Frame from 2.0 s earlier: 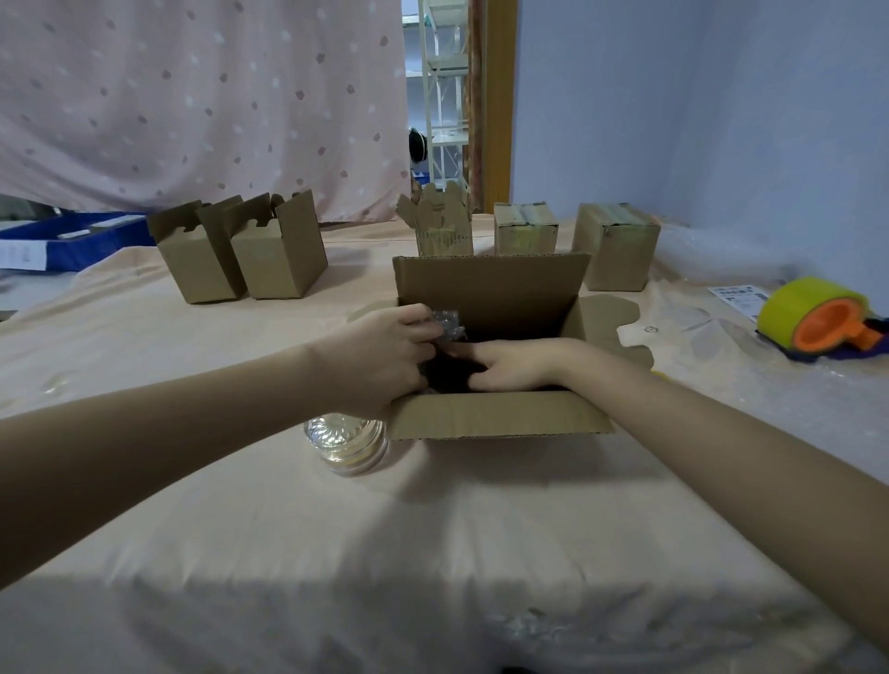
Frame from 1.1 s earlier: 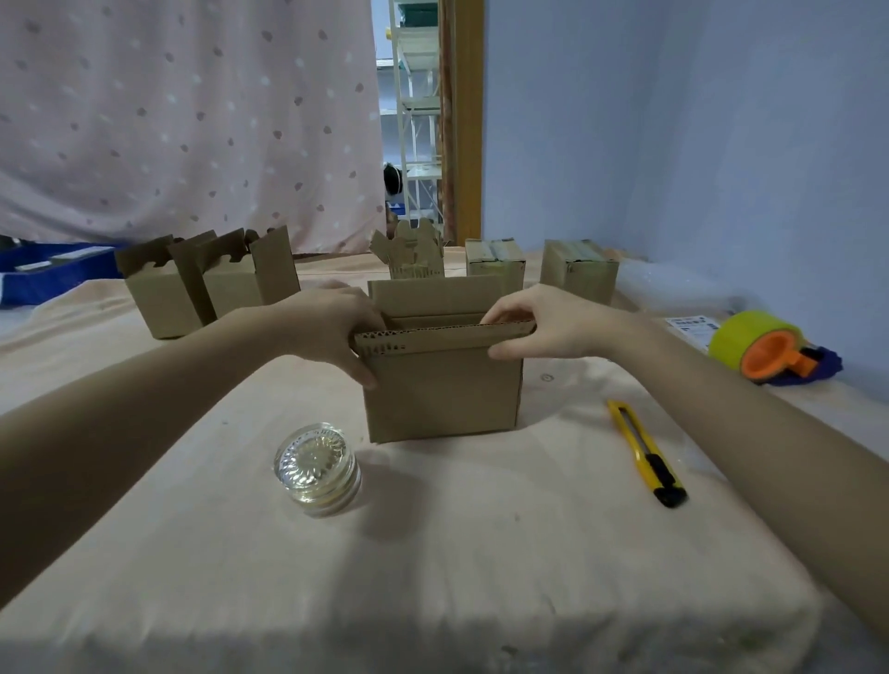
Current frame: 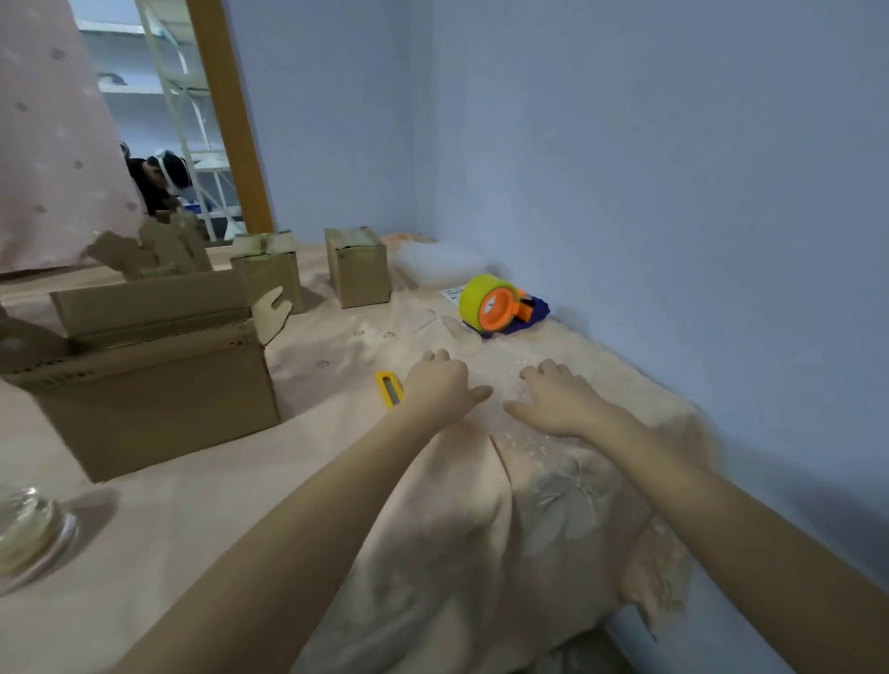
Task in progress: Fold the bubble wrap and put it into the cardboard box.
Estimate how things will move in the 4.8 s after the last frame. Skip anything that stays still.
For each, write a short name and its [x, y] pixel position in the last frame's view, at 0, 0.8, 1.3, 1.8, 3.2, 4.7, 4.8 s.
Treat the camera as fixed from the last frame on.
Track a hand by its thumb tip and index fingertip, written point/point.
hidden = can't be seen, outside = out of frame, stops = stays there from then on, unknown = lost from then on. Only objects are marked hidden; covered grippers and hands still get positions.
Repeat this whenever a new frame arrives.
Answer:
bubble wrap sheet: [503, 396] [529, 380] [427, 358] [221, 521] [243, 494] [140, 307] [137, 279]
left hand: [489, 382]/[457, 376] [503, 363]/[494, 351] [380, 372]/[312, 320] [206, 529]/[198, 515] [221, 491]/[230, 456] [131, 250]/[144, 204] [111, 224]/[126, 205]
right hand: [503, 401]/[524, 375] [545, 364]/[588, 336] [476, 335]/[483, 309] [288, 513]/[260, 463] [282, 461]/[301, 453] [151, 241]/[157, 240] [161, 205]/[199, 223]

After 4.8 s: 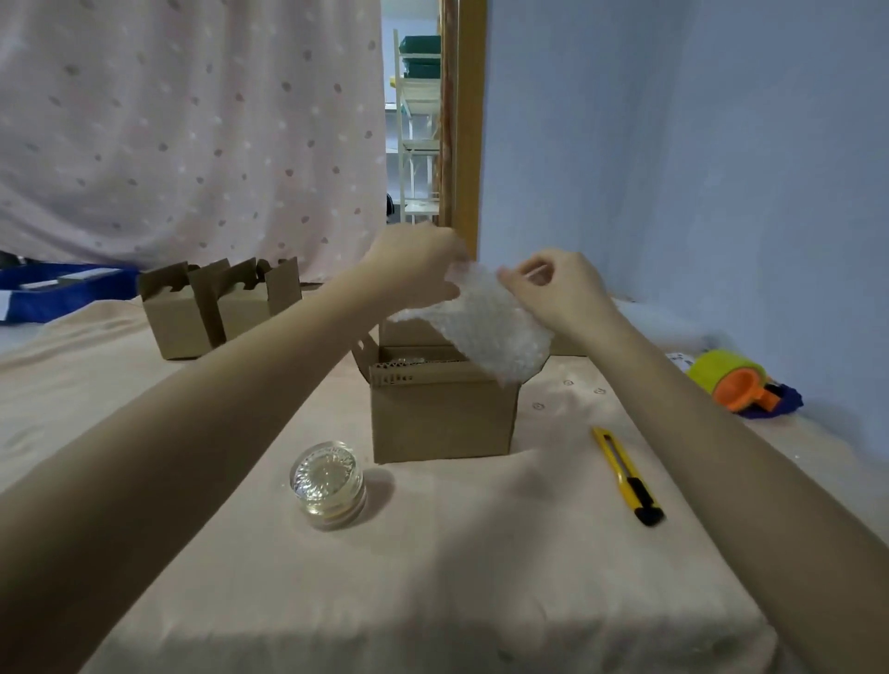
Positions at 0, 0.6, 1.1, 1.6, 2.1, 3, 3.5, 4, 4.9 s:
brown cardboard box: [442, 400] [445, 399] [474, 420] [487, 428] stops
bubble wrap sheet: [486, 320] [437, 282] [495, 310] [497, 368] [492, 379] [487, 365] [478, 373] [481, 386] [487, 381]
left hand: [458, 273]/[465, 259] [407, 299]/[410, 262] [446, 284]/[457, 277] [464, 342]/[465, 343] [451, 356]/[454, 356] [474, 353]/[452, 352] [462, 341]/[454, 334] [448, 335]/[455, 308] [488, 356]/[486, 357]
right hand: [498, 262]/[514, 278] [497, 358]/[507, 353] [542, 328]/[536, 325] [526, 326]/[498, 291] [503, 331]/[481, 349] [483, 373]/[527, 369] [489, 376]/[475, 329] [506, 363]/[512, 282] [522, 364]/[527, 303]

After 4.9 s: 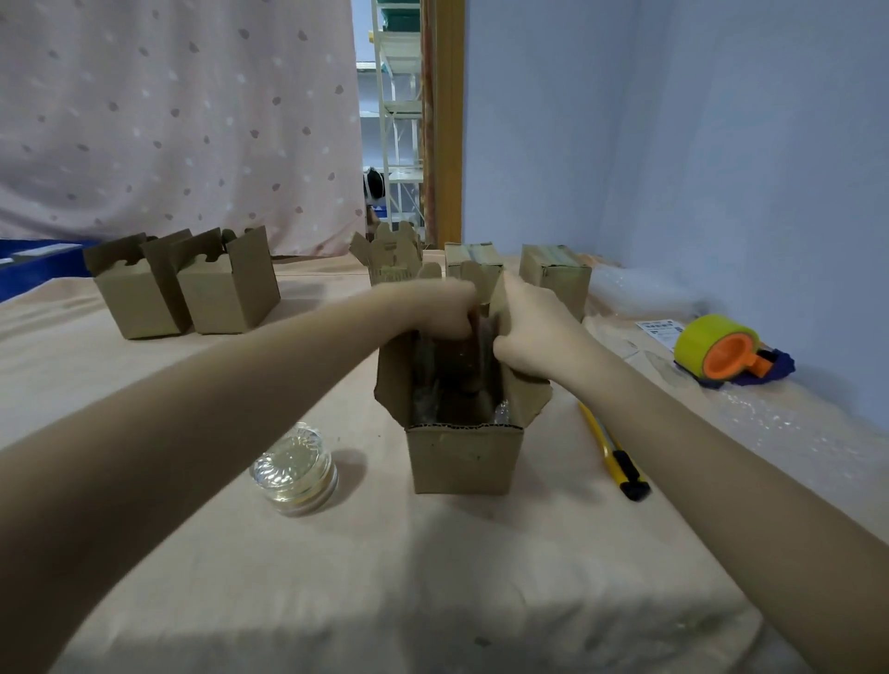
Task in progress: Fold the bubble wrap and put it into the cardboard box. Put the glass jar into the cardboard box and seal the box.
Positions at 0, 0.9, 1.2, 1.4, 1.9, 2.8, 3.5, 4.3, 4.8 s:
brown cardboard box: [463, 410] [452, 432] [456, 438] [454, 440] [459, 430] [430, 380] [425, 387] [435, 392] [438, 399]
bubble wrap sheet: [465, 354] [477, 376] [471, 365] [465, 371] [460, 363] stops
round glass jar: [294, 470] [294, 470] [294, 470] [294, 470] [294, 470] [294, 470] [294, 470] [253, 412] [384, 344]
left hand: [465, 327]/[463, 329] [449, 394]/[452, 386] [461, 337]/[484, 315] [455, 334]/[477, 332] [509, 318]/[492, 331] [340, 316]/[359, 318] [316, 325]/[314, 301] [285, 455]/[262, 357] [407, 392]/[394, 272]
right hand: [499, 335]/[505, 268] [506, 351]/[501, 331] [496, 351]/[494, 327] [503, 348]/[496, 334] [517, 340]/[518, 343] [473, 344]/[457, 329] [446, 366]/[441, 356] [448, 426]/[454, 402] [443, 415]/[455, 402]

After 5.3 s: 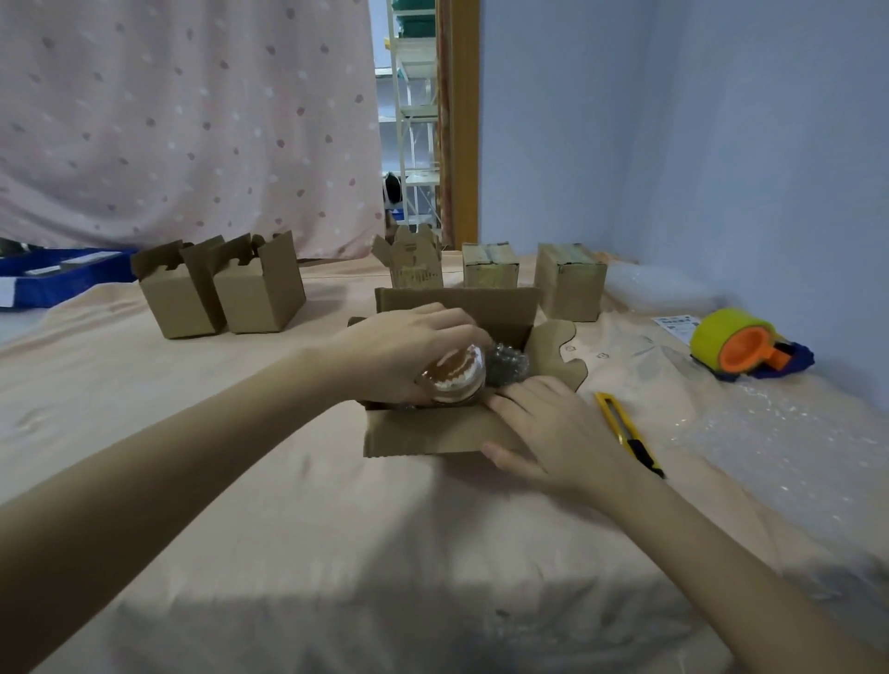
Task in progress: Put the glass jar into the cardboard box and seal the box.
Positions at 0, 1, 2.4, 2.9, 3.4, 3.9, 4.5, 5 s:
brown cardboard box: [463, 396] [455, 396] [463, 393] [453, 381] [450, 373] [449, 376] [447, 444] [447, 462]
round glass jar: [453, 372] [458, 399] [455, 391] hidden hidden hidden hidden hidden
left hand: [446, 388]/[494, 332] [457, 368]/[461, 379] [384, 402]/[386, 351] [408, 366]/[400, 337] [379, 344]/[400, 352] [388, 333]/[378, 310] [356, 392]/[345, 333] [360, 411]/[374, 343]
right hand: [478, 424]/[491, 398] [499, 429]/[496, 406] [536, 437]/[540, 357] [496, 392]/[490, 333] [509, 339]/[511, 353] [497, 336]/[510, 314] [518, 396]/[512, 357] [514, 412]/[517, 351]

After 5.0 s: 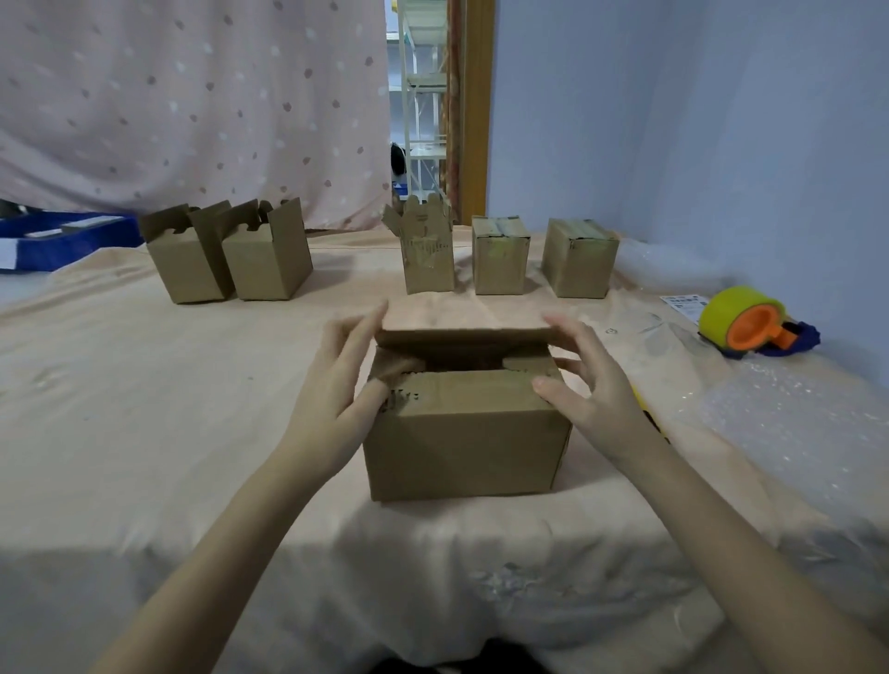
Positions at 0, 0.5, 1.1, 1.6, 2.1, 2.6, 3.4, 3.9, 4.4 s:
brown cardboard box: [465, 421] [465, 424] [499, 385] [521, 373] [522, 371] [522, 370] [517, 375] [516, 375] [512, 370]
tape dispenser with yellow tape roll: [750, 322] [750, 322] [750, 322] [758, 315] [750, 316] [706, 276] [537, 245] [526, 269] [519, 235]
left hand: [381, 370]/[396, 304] [436, 437]/[442, 359] [483, 392]/[472, 332] [513, 356]/[488, 332] [513, 342]/[484, 338] [494, 327]/[478, 338] [502, 317]/[496, 261] [490, 311]/[490, 289] [490, 281]/[496, 257]
right hand: [533, 375]/[536, 316] [486, 418]/[480, 360] [532, 381]/[520, 327] [702, 321]/[739, 322] [712, 323]/[714, 332] [671, 278]/[687, 281] [520, 247]/[526, 244] [510, 337]/[522, 294] [513, 298]/[502, 253]

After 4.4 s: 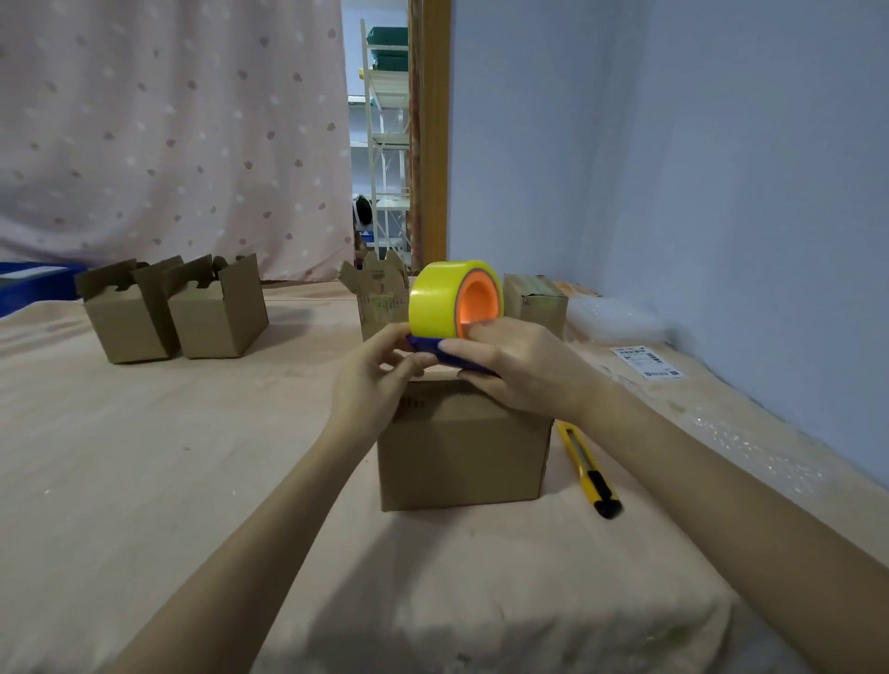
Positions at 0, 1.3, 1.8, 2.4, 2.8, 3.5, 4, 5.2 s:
tape dispenser with yellow tape roll: [456, 313] [514, 293] [507, 303] [503, 295] [488, 321] [477, 341] stops
left hand: [434, 351]/[438, 329] [417, 308]/[437, 330] [410, 312]/[433, 336] [384, 319]/[399, 342] [365, 341]/[380, 358] [356, 358]/[362, 384] [359, 376]/[366, 406] [404, 398]/[385, 367]
right hand: [459, 365]/[443, 326] [496, 271]/[550, 247] [503, 273]/[556, 262] [485, 274]/[546, 249] [476, 303]/[527, 283] [433, 341]/[491, 288] [420, 345]/[466, 290] [422, 343]/[468, 297]

